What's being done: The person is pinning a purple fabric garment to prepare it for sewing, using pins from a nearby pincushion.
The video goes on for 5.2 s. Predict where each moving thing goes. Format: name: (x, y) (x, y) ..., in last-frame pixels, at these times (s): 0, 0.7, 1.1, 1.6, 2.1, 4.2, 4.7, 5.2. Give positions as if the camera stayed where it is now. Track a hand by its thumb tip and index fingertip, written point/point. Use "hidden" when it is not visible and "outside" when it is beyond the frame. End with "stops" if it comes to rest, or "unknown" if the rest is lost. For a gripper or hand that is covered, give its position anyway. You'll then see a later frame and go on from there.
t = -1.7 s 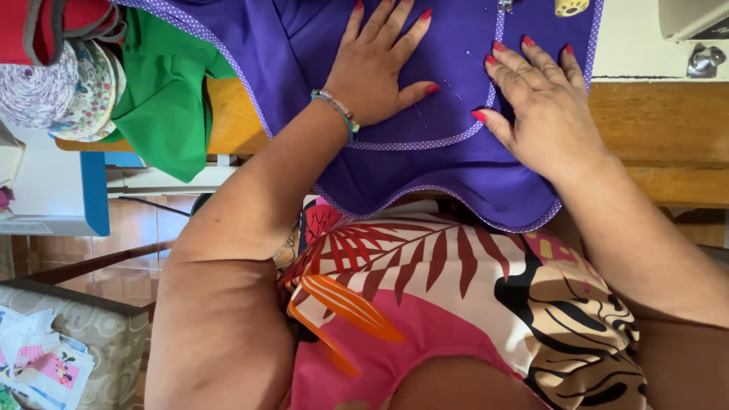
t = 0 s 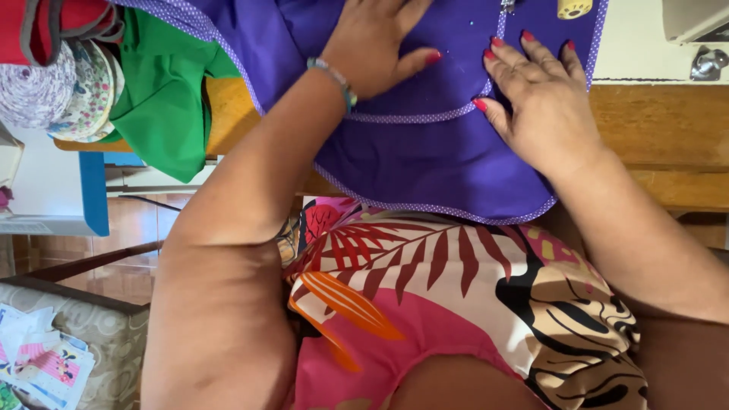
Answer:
purple garment with polka-dot trim: (439, 80) (435, 80) (435, 75) (439, 68) (437, 58) (443, 35) (386, 40) (381, 24)
left hand: (444, 62)/outside (443, 99)/(454, 35) (446, 93)/(448, 26) (448, 85)/(450, 17) (452, 77)/(450, 9) (456, 52)/outside (453, 60)/(491, 24) (461, 62)/(491, 24)
right hand: (476, 102)/(488, 57) (479, 94)/(491, 48) (478, 101)/(488, 56) (479, 93)/(492, 51) (480, 96)/(487, 51) (489, 86)/(488, 35) (455, 117)/(465, 61) (462, 116)/(485, 55)

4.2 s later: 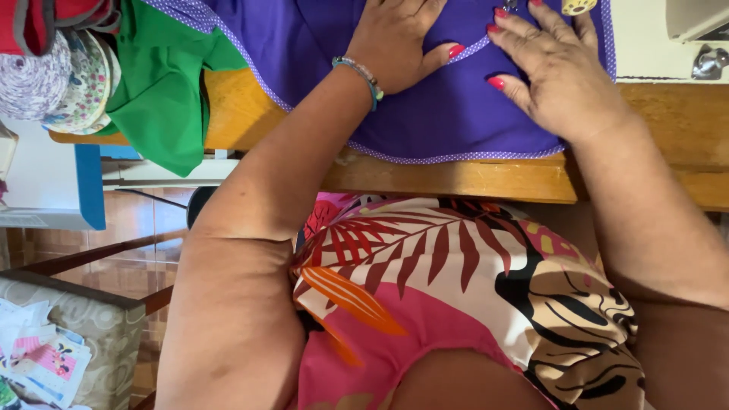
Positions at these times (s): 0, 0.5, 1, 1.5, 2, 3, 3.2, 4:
purple garment with polka-dot trim: (447, 32) (389, 36) (384, 20) (376, 16) (378, 26) (383, 29) (382, 27) (386, 31)
left hand: (459, 50)/outside (456, 57)/(495, 22) (463, 60)/(495, 22) (467, 62)/(495, 21) (475, 68)/(498, 13) (484, 54)/(494, 3) (485, 53)/(494, 0) (492, 43)/outside
right hand: (492, 84)/(491, 33) (458, 115)/(468, 59) (464, 114)/(488, 53) (477, 113)/(492, 49) (500, 107)/(501, 42) (526, 68)/outside (536, 47)/outside (567, 2)/(597, 10)

